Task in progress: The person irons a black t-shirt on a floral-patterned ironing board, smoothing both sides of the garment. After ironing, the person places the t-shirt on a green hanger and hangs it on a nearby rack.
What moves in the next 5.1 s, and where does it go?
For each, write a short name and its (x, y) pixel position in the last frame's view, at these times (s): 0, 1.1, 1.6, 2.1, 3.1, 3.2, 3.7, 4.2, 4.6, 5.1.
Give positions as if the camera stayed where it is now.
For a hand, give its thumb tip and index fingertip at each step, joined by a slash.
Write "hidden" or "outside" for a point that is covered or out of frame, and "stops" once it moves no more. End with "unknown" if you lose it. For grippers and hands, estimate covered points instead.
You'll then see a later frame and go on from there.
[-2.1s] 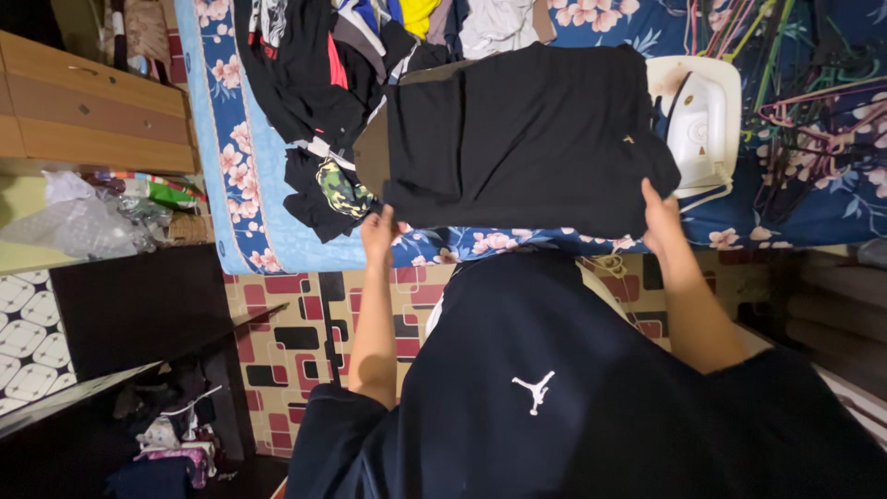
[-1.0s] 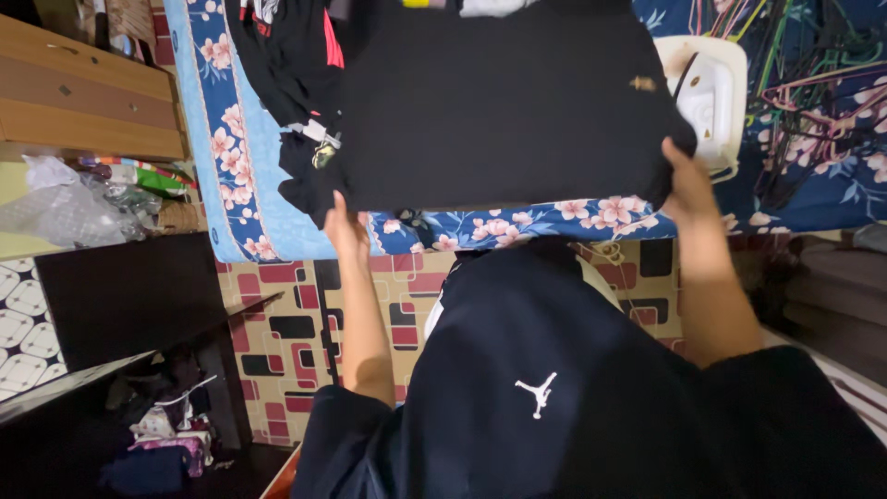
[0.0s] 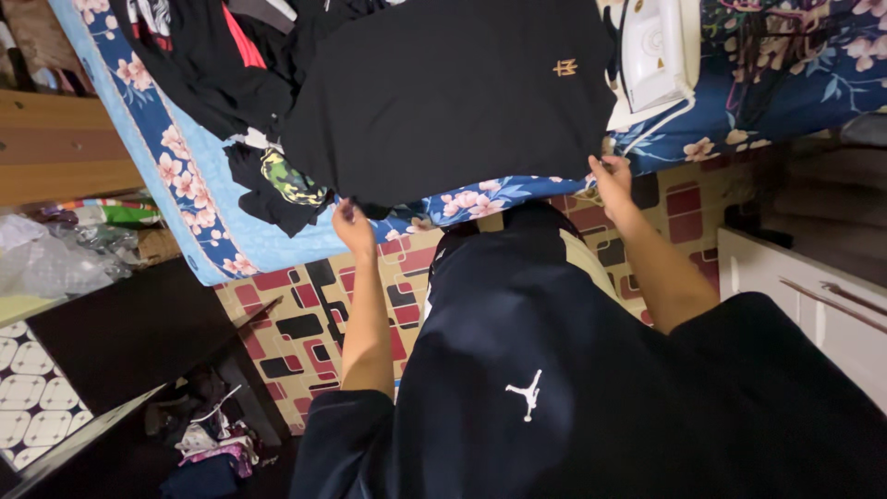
black t-shirt with gold logo: (450, 97) (469, 106) (444, 90) (413, 30) (432, 117) (430, 117) (410, 121) (387, 109) (405, 117) (431, 128)
left hand: (353, 200)/(345, 194) (349, 193)/(329, 187) (262, 157)/(275, 150) (121, 102)/(144, 82) (315, 195)/(292, 180) (342, 157)/(326, 136) (501, 69)/(527, 39) (507, 34)/(517, 28) (508, 58)/(522, 17) (491, 177)/(488, 143)
right hand: (589, 153)/(597, 152) (590, 142)/(601, 132) (593, 72)/(590, 68) outside (562, 180)/(566, 178) (566, 175)/(571, 165) (546, 165)/(552, 166) (541, 172)/(541, 171) (550, 172)/(553, 170) (642, 102)/(680, 78)

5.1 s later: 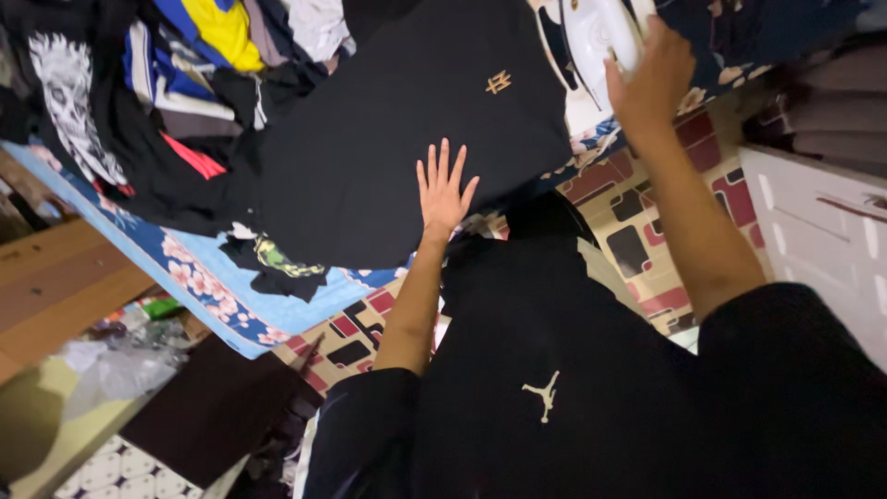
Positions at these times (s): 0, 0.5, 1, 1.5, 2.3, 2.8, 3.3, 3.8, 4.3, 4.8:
white clothes iron: (603, 39) (610, 50) (526, 145) (521, 84) (524, 172) (511, 121) (490, 210) (469, 161) (478, 219) (483, 194)
left hand: (476, 179)/(462, 145) (477, 186)/(459, 154) (475, 180)/(461, 149) (473, 184)/(461, 154) (472, 183)/(453, 155) (437, 229)/(410, 216) (417, 237)/(390, 227) stops
right hand: (615, 60)/(651, 23) (617, 23)/(619, 13) (514, 128)/(536, 116) (514, 44)/(541, 36) (517, 164)/(541, 151) (499, 106)/(521, 85) (492, 219)/(492, 200) (460, 141)/(469, 107) (475, 231)/(460, 203) (484, 207)/(467, 181)

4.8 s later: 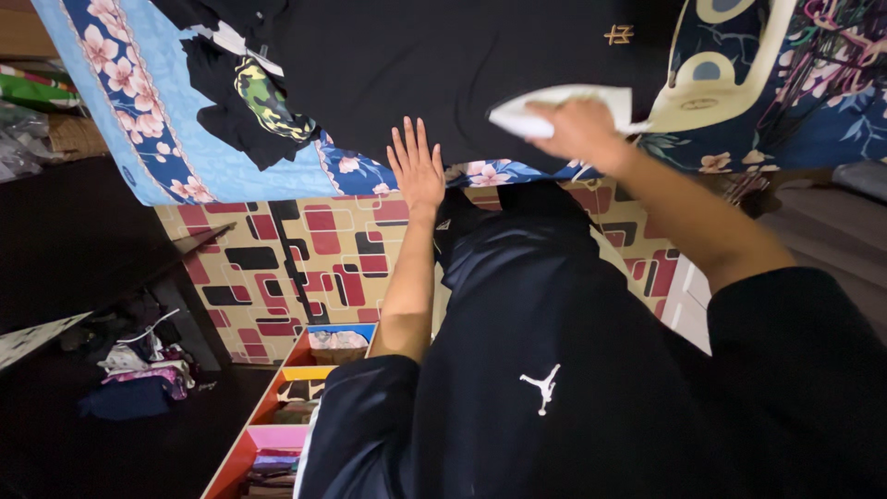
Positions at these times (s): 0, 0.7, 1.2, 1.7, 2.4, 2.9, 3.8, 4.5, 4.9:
white clothes iron: (565, 112) (570, 98) (563, 123) (541, 96) (547, 83) (510, 143) (460, 150) (423, 127) (441, 128)
left hand: (436, 147)/(418, 119) (454, 163)/(447, 173) (446, 160)/(447, 176) (444, 157)/(442, 173) (328, 107)/(323, 104) (329, 112)/(335, 126) (334, 86)/(333, 87) stops
right hand: (531, 140)/(527, 106) (541, 104)/(552, 68) (530, 148)/(528, 113) (506, 106)/(513, 70) (518, 80)/(532, 42) (481, 167)/(478, 130) (432, 176)/(428, 139) (396, 149)/(394, 111) (415, 150)/(414, 115)

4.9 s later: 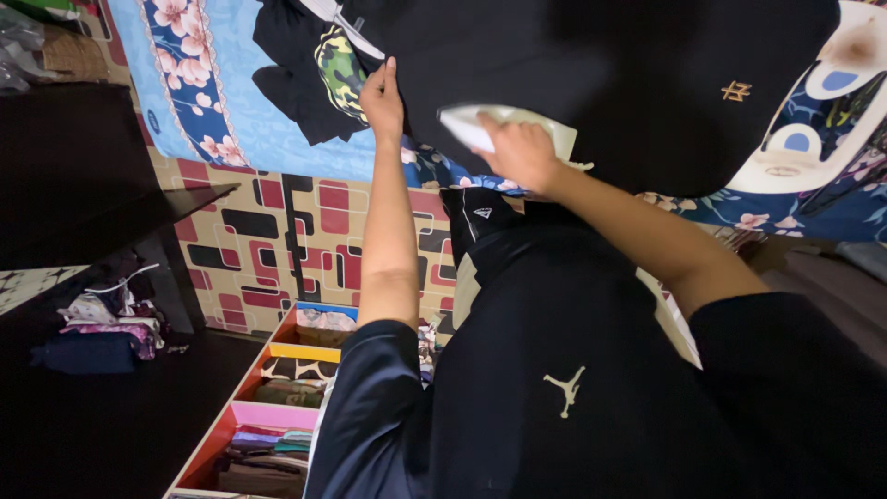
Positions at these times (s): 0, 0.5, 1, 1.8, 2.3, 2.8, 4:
white clothes iron: (510, 134) (517, 130) (607, 85) (684, 70) (636, 113) (716, 60) (732, 95)
left hand: (392, 61)/(392, 62) (386, 61)/(385, 61) (394, 58)/(373, 38) (563, 91)/(561, 28) (560, 89)/(563, 25) (557, 91)/(558, 28) (577, 150)/(614, 88)
right hand: (477, 152)/(483, 114) (484, 151)/(488, 112) (594, 71)/(627, 43) (685, 37)/(721, 27) (616, 93)/(647, 64) (731, 12)/(760, 14) (741, 60)/(762, 62)

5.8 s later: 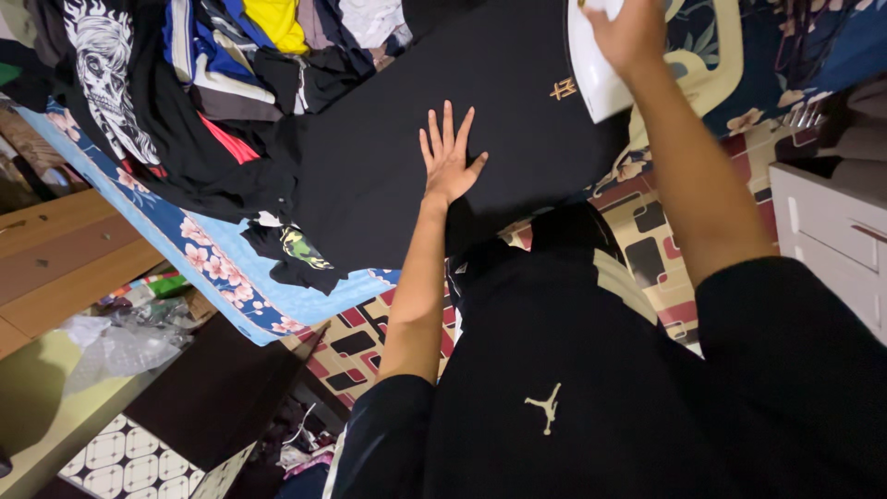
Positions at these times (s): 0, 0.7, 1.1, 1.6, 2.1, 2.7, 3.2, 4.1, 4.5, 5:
white clothes iron: (599, 50) (585, 96) (573, 142) (585, 159) (575, 193) (521, 126) (476, 145) (471, 103) (600, 21) (541, 125)
left hand: (486, 158)/(471, 107) (498, 180)/(468, 150) (493, 209)/(470, 188) (491, 209)/(467, 190) (478, 210)/(459, 191) (463, 207)/(442, 189) (385, 102)/(365, 86) (387, 77)/(387, 79) (387, 77)/(387, 79) (386, 84)/(378, 73)
right hand: (591, 15)/outside (563, 84)/(583, 50) (546, 172)/(537, 139) (560, 181)/(553, 147) (563, 223)/(539, 198) (497, 126)/(508, 90) (449, 148)/(456, 115) (443, 99)/(454, 64) outside (511, 134)/(516, 100)

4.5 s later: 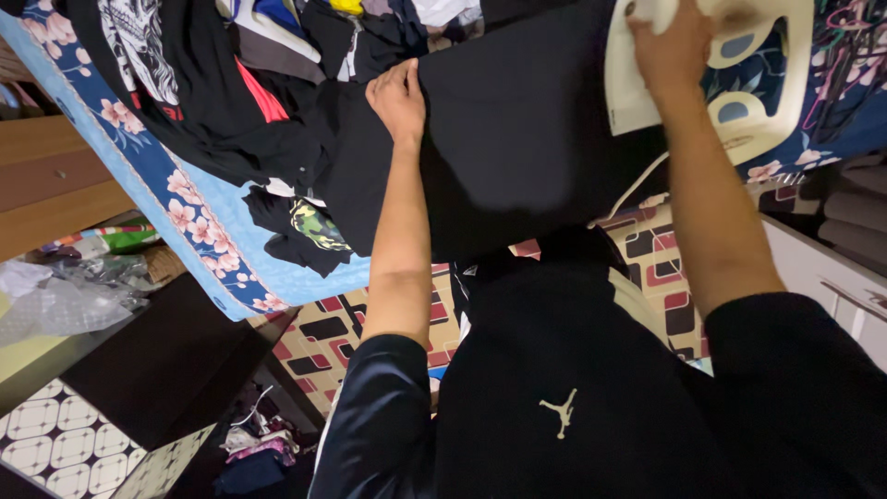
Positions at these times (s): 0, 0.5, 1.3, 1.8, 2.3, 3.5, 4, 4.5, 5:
white clothes iron: (640, 62) (564, 152) (532, 143) (470, 208) (464, 209) (449, 231) (466, 233) (440, 189) (425, 193)
left hand: (414, 63)/(413, 65) (413, 71)/(407, 57) (383, 183)/(363, 173) (341, 189)/(340, 187) (338, 188)/(346, 198) (354, 221)/(367, 234) (354, 223)/(366, 238) (338, 184)/(341, 184) (345, 156)/(348, 157)
right hand: (627, 27)/outside (533, 154)/(545, 121) (502, 137)/(513, 101) (443, 228)/(438, 195) (445, 237)/(431, 206) (435, 256)/(420, 227) (462, 264)/(438, 245) (414, 191)/(418, 159) (410, 222)/(395, 192)

